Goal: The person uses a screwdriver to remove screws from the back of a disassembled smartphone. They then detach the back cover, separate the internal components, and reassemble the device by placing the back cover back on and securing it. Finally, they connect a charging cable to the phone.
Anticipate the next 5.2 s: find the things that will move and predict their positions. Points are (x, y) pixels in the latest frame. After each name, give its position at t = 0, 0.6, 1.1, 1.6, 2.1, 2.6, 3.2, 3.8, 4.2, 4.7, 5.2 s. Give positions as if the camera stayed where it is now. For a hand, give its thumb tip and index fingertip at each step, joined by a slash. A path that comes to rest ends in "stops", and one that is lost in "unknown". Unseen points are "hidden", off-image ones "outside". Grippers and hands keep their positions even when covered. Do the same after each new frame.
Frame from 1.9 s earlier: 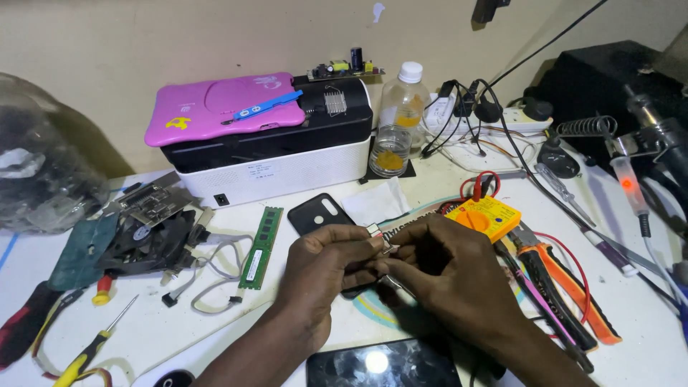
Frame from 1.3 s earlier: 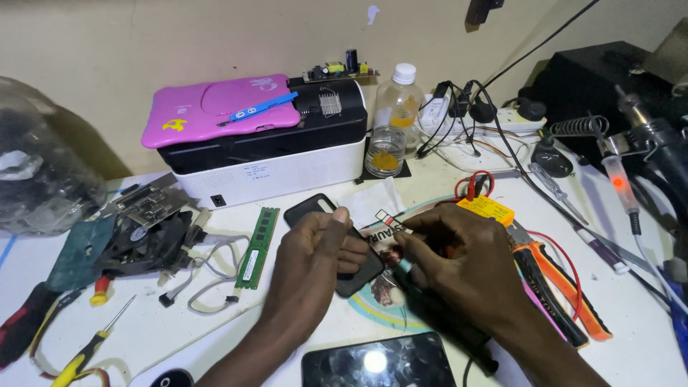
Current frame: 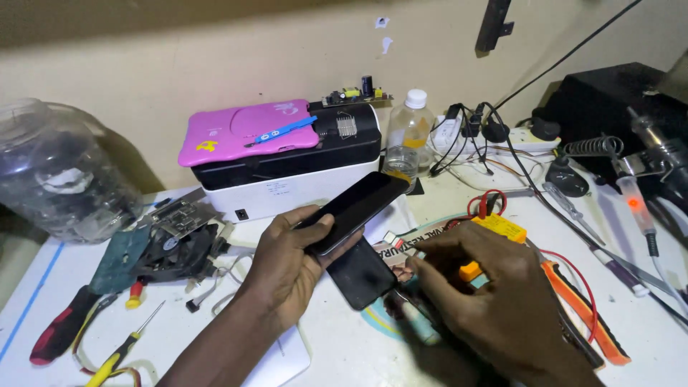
black smartphone: (353, 212) (368, 216) (367, 219) (370, 219) (386, 229) (389, 228) (410, 263) (424, 232) (370, 277) (379, 255) (362, 238)
SIM card tray: (398, 243) (375, 264) (376, 264) (378, 266) (382, 277) hidden hidden hidden hidden hidden hidden
black phone case: (360, 275) (360, 275) (360, 275) (360, 275) (360, 275) (360, 275) (360, 275) (352, 259) (333, 287) (345, 200) (368, 242)
left hand: (331, 220)/(318, 208) (349, 228)/(326, 211) (350, 231)/(328, 214) (355, 233)/(332, 216) (366, 243)/(345, 221) (369, 244)/(350, 220) (385, 252)/(381, 226) (322, 245)/(308, 236) (301, 225)/(308, 224) (321, 208)/(338, 185) (334, 210)/(323, 173)
right hand: (412, 263)/(418, 253) (387, 287)/(393, 277) (386, 287)/(395, 279) (385, 287)/(399, 281) (381, 285)/(390, 280) (385, 276)/(395, 279) (421, 298)/(414, 230) (428, 275)/(434, 211) (376, 314)/(384, 247) (368, 291)/(395, 233) (394, 265)/(397, 216)

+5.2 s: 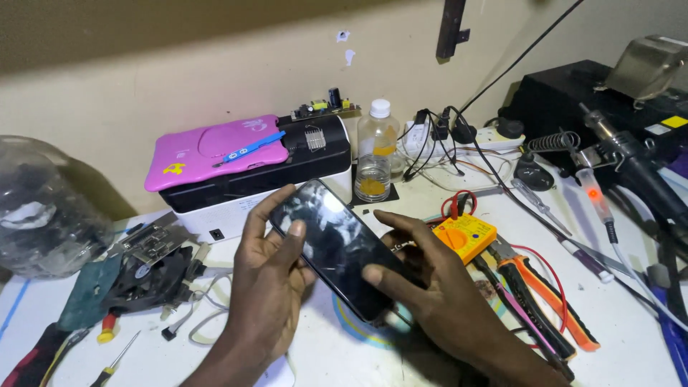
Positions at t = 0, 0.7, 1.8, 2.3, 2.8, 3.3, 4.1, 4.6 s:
black smartphone: (337, 249) (343, 232) (430, 201) (427, 184) (431, 190) (472, 127) (432, 124) (428, 126)
black phone case: (332, 256) (342, 234) (436, 197) (434, 179) (439, 179) (484, 118) (446, 123) (442, 125)
black charging cable: (424, 157) (424, 157) (470, 142) (462, 144) (471, 131) (488, 131) (472, 120) (463, 127)
left hand: (305, 224)/(293, 188) (359, 267)/(347, 233) (415, 192)/(412, 181) (423, 198)/(407, 179) (414, 204)/(407, 193) (473, 133)/(463, 121) (437, 122)/(431, 118) (432, 128)/(427, 127)
right hand: (369, 274)/(370, 224) (363, 281)/(386, 256) (481, 151)/(472, 152) (478, 147)/(467, 142) (484, 132)/(480, 126) (498, 126)/(484, 118) (480, 127)/(478, 117) (468, 134)/(472, 125)

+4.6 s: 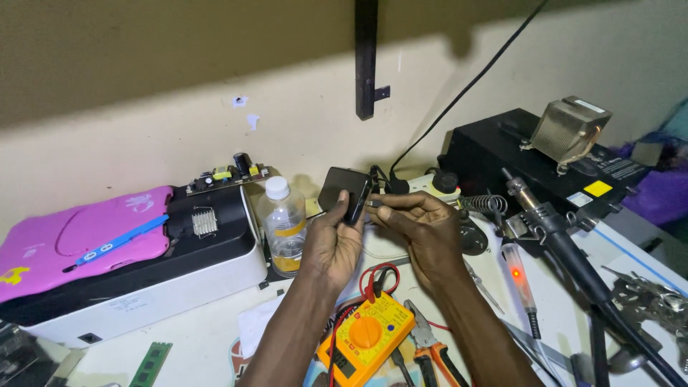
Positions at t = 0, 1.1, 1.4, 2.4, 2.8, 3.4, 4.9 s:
black smartphone: (345, 193) (346, 197) (345, 196) (346, 194) (339, 201) (339, 203) (359, 196)
black phone case: (353, 200) (346, 201) (345, 201) (343, 197) (336, 204) (336, 206) (357, 199)
black charging cable: (374, 203) (393, 211) (391, 212) (384, 241) (376, 245) (377, 243) (362, 250)
left hand: (347, 197)/(345, 193) (366, 202)/(341, 199) (364, 202)/(332, 193) (359, 207)/(345, 187) (349, 213)/(311, 197) (348, 224)/(317, 199) (345, 234)/(341, 210)
right hand: (378, 212)/(384, 200) (396, 217)/(402, 209) (394, 220)/(399, 211) (392, 233)/(394, 217) (373, 251)/(378, 219) (372, 241)/(379, 224) (380, 243)/(378, 224)

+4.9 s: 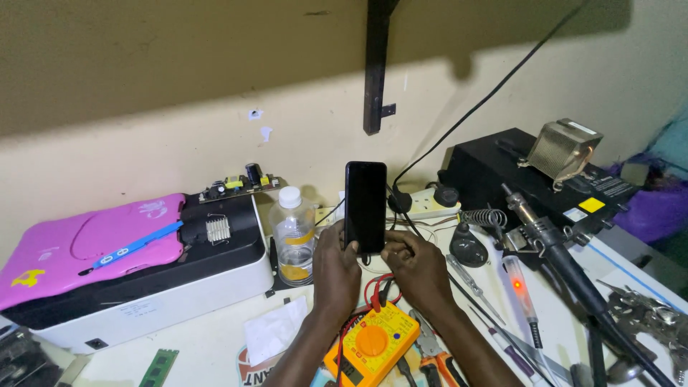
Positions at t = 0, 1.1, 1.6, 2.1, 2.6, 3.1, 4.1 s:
left hand: (351, 244)/(347, 220) (364, 234)/(358, 227) (364, 240)/(361, 228) (358, 239)/(349, 212) (361, 252)/(341, 226) (354, 244)/(350, 226) (358, 247)/(355, 226)
right hand: (385, 253)/(383, 235) (377, 259)/(385, 260) (381, 258)/(379, 258) (393, 250)/(392, 249) (395, 248)/(392, 242) (385, 253)/(387, 222) (386, 246)/(389, 222)

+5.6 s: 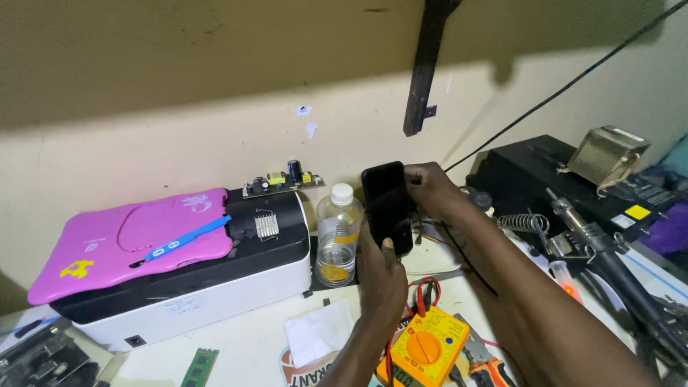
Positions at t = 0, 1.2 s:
black smartphone: (387, 209) (424, 212)
black phone case: (385, 212) (422, 215)
black charging cable: (418, 231) (385, 202)
left hand: (386, 240)/(364, 212) (393, 244)/(399, 222)
right hand: (404, 188)/(388, 181) (390, 180)/(390, 178)

